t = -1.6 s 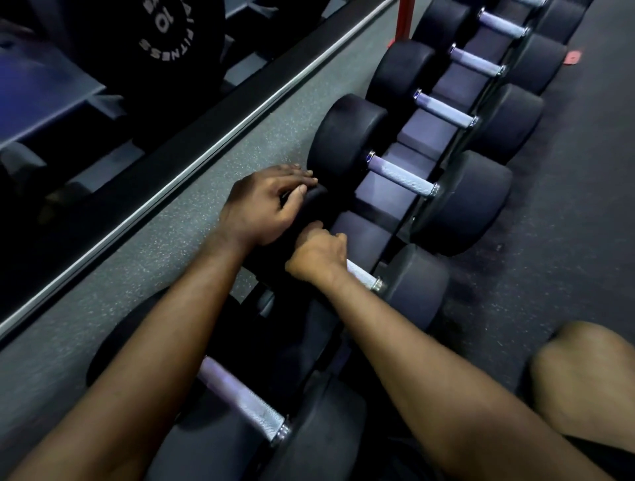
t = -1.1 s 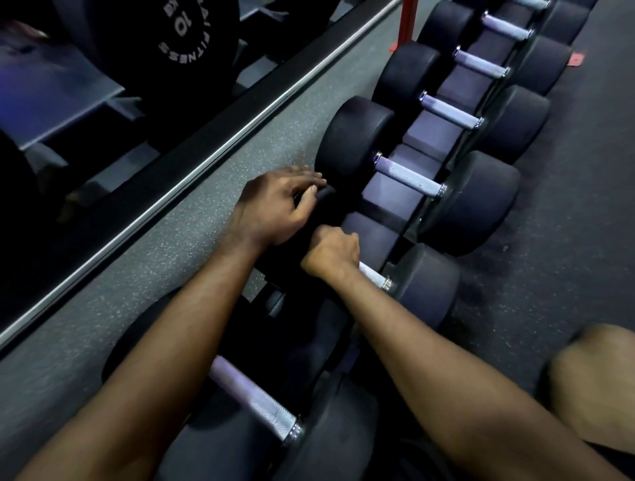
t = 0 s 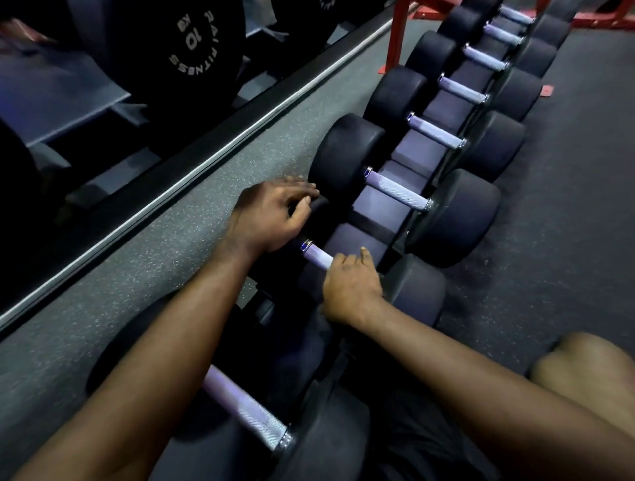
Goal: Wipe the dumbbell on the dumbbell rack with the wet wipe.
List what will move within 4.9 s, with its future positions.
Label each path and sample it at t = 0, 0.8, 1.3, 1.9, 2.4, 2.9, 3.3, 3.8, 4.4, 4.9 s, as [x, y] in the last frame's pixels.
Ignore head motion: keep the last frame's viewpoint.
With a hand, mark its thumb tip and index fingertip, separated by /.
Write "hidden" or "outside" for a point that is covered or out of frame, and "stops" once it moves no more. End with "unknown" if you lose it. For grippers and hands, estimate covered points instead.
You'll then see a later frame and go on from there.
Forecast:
right hand: [323, 289]/[338, 256] [338, 286]/[341, 261] [372, 277]/[364, 271] [361, 274]/[354, 267] [358, 273]/[353, 269] [354, 280]/[347, 278] [334, 295]/[337, 294] [348, 302]/[347, 298] [367, 259]/[362, 260] [354, 261]/[350, 268]

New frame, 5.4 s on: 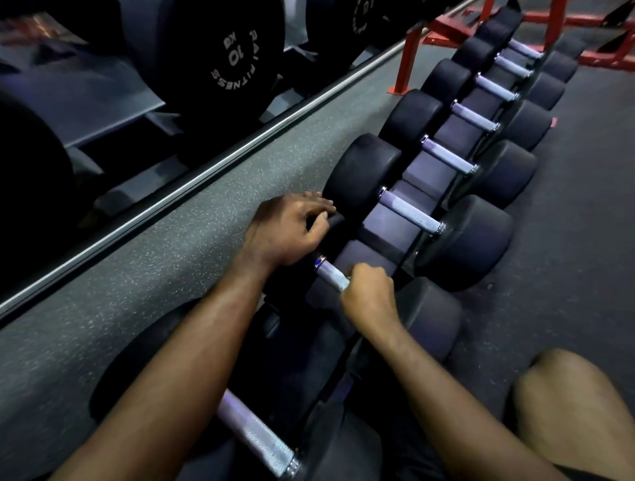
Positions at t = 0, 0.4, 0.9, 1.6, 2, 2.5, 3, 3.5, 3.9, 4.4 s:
white wet wipe: hidden hidden hidden [403, 183] hidden hidden hidden [400, 198] [411, 194] [412, 198]
left hand: [324, 214]/[333, 208] [324, 214]/[333, 208] [330, 208]/[325, 213] [389, 151]/[388, 141] stops
right hand: [354, 288]/[349, 280] [348, 293]/[332, 267] [350, 277]/[351, 276] [404, 185]/[395, 177] [363, 224]/[391, 182] [361, 231]/[394, 182] [379, 222]/[392, 195] [393, 229]/[402, 195] [408, 227]/[411, 191] [407, 235]/[409, 197]

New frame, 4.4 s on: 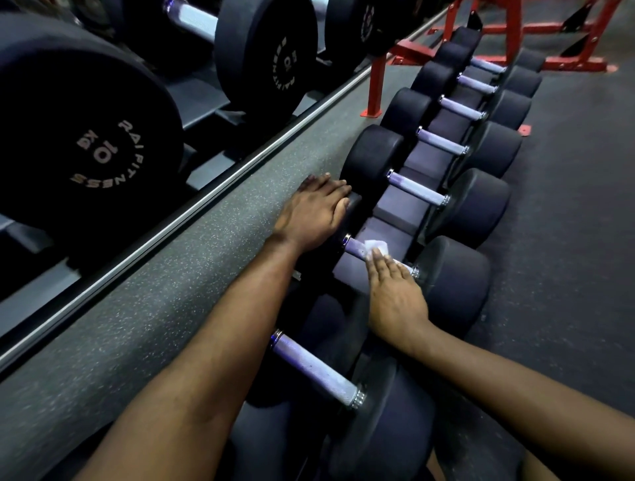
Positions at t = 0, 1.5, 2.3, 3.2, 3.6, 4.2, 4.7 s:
white wet wipe: [376, 249] [363, 271] [356, 233] [414, 217] [417, 149] [403, 160] [393, 168]
left hand: [343, 200]/[341, 189] [342, 198]/[342, 189] [343, 199]/[342, 189] [360, 177]/[351, 180] [395, 131]/[391, 123] [402, 128]/[398, 130] [398, 127]/[397, 127]
right hand: [376, 291]/[374, 248] [347, 269]/[364, 261] [350, 278]/[352, 237] [422, 218]/[417, 216] [419, 152]/[410, 152] [387, 178]/[393, 172] [387, 193]/[398, 166]

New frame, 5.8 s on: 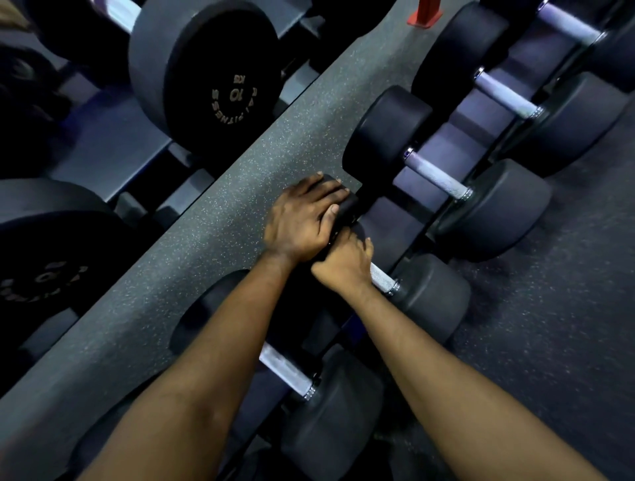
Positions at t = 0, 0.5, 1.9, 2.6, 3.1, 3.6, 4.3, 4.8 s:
white wet wipe: hidden hidden [353, 255] hidden hidden [377, 286] hidden hidden
left hand: [334, 204]/[342, 191] [332, 204]/[341, 191] [333, 206]/[341, 194] [335, 199]/[346, 196] [329, 201]/[344, 192] [336, 207]/[346, 194] [329, 201]/[318, 172] [317, 197]/[321, 171]
right hand: [315, 265]/[340, 237] [321, 278]/[345, 242] [349, 260]/[354, 251] [379, 277]/[375, 268] [348, 233]/[347, 236] [364, 285]/[372, 276] [369, 284]/[364, 280] [380, 295]/[372, 279]

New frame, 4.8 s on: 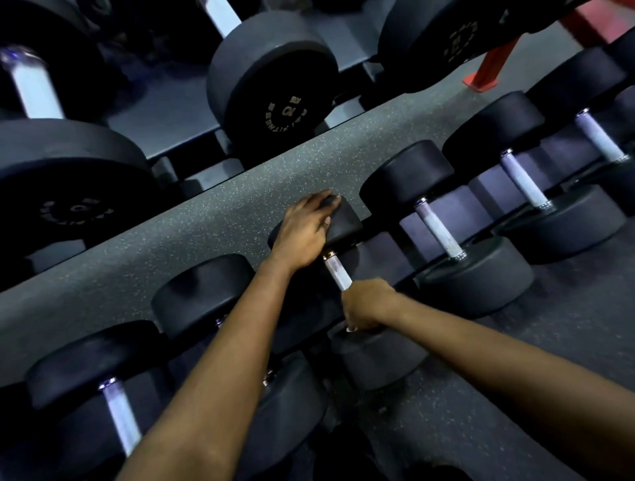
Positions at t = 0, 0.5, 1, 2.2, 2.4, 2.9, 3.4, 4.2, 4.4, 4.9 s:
white wet wipe: hidden [344, 256] [387, 247] [425, 200] hidden hidden hidden [436, 200] [441, 197] [449, 207]
left hand: [327, 215]/[338, 193] [323, 216]/[337, 197] [351, 202]/[371, 188] [444, 161]/[453, 156] [453, 155]/[451, 156] [446, 157]/[450, 155] stops
right hand: [352, 319]/[351, 303] [341, 260]/[338, 267] [402, 249]/[389, 239] [422, 215]/[428, 201] [407, 217]/[431, 195] [403, 214]/[421, 201] [401, 221]/[426, 201] [417, 233]/[438, 201] [404, 237]/[436, 195] [422, 248]/[443, 203]

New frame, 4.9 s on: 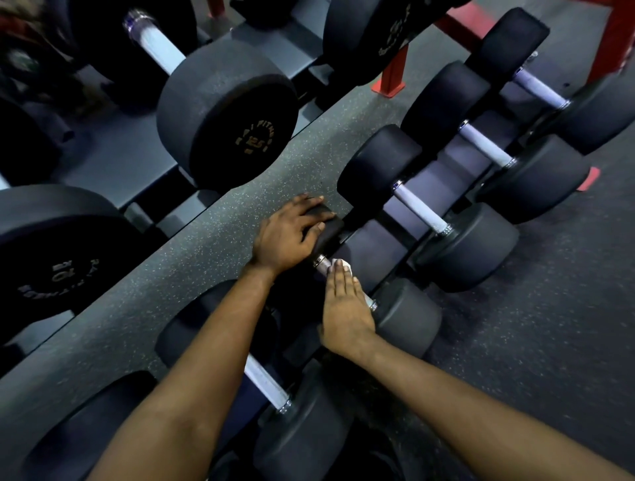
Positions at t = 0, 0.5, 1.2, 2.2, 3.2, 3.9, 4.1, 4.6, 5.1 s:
white wet wipe: [343, 267] [367, 288] hidden [370, 308] hidden hidden [355, 282] [422, 196] [432, 168]
left hand: [320, 223]/[329, 213] [321, 222]/[330, 214] [320, 222]/[329, 213] [320, 221]/[329, 214] [319, 220]/[329, 212] [319, 220]/[329, 211] [321, 216]/[327, 214] [385, 175]/[393, 156] [407, 145]/[416, 135]
right hand: [326, 318]/[336, 264] [347, 324]/[360, 292] [354, 318]/[363, 295] [373, 304]/[371, 299] [320, 277]/[322, 267] [322, 293]/[338, 271] [354, 287]/[359, 281] [419, 195]/[421, 198] [429, 167]/[429, 172]

